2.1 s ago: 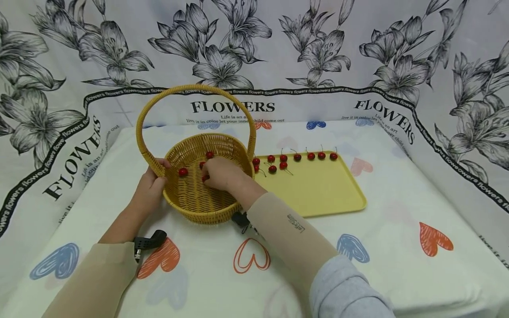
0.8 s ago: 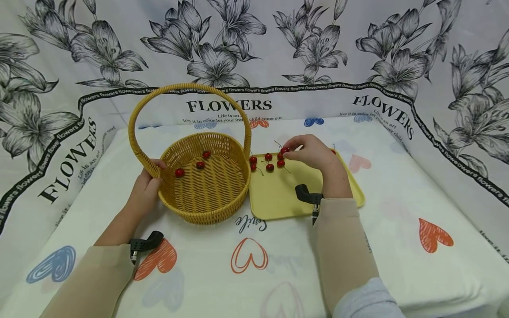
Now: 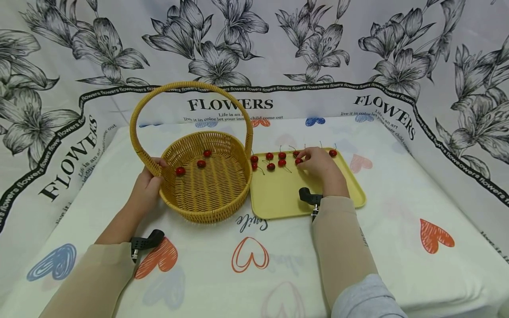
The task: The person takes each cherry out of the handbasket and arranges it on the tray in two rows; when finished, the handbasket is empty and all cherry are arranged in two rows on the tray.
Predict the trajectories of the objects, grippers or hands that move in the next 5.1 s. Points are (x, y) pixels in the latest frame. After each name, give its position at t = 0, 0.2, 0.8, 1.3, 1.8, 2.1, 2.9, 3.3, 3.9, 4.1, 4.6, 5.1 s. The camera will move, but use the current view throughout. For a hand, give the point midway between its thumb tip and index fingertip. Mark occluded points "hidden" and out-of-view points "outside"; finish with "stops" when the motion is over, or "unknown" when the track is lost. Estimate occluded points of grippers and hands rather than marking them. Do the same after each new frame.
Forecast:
red cherry: (201, 163) (201, 163) (201, 163) (201, 163) (201, 163) (201, 163) (199, 164) (197, 161) (193, 156) (205, 163) (257, 152) (301, 143)
right hand: (293, 162) (292, 157) (274, 142) (247, 149) (217, 160) (198, 153) (192, 165) (195, 164) (186, 161) (197, 165) (251, 154) (295, 144)

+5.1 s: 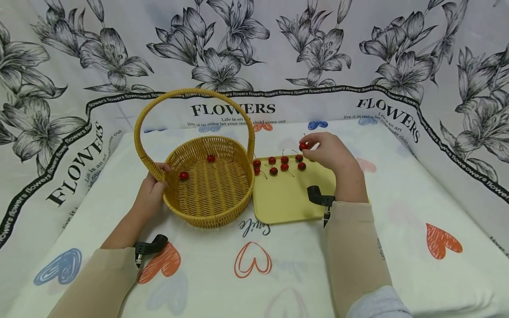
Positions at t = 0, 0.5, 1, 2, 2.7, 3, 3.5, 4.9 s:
red cherry: (303, 147) (314, 158) (313, 164) stops
right hand: (297, 147) (307, 160) (307, 165) (279, 140) (220, 160) (189, 158) (198, 157) (209, 165)

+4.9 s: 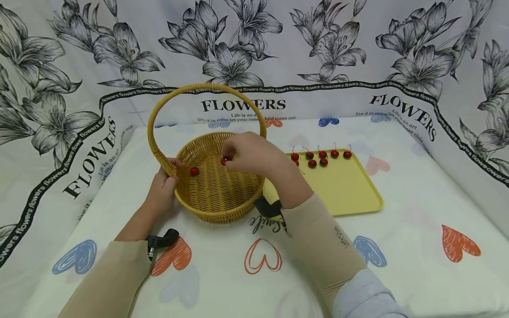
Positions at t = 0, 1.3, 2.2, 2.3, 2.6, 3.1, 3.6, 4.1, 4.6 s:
red cherry: (225, 161) (339, 146) (336, 160) stops
right hand: (220, 162) (334, 147) (332, 160) (332, 159) (334, 145) (310, 132) (257, 150) (195, 149) (176, 151)

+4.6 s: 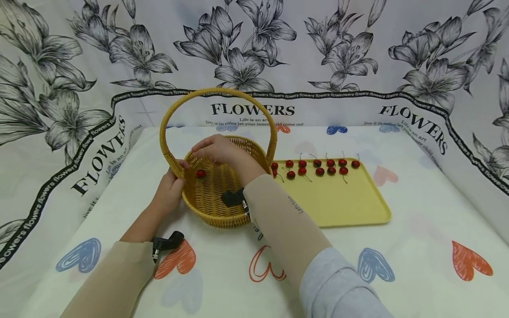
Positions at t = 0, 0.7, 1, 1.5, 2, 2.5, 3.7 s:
red cherry: (200, 173) (200, 177) (199, 179) (197, 177) (221, 162) (266, 161) (358, 172)
right hand: (187, 153) (193, 176) (193, 179) (192, 178) (216, 165) (262, 163) (356, 173)

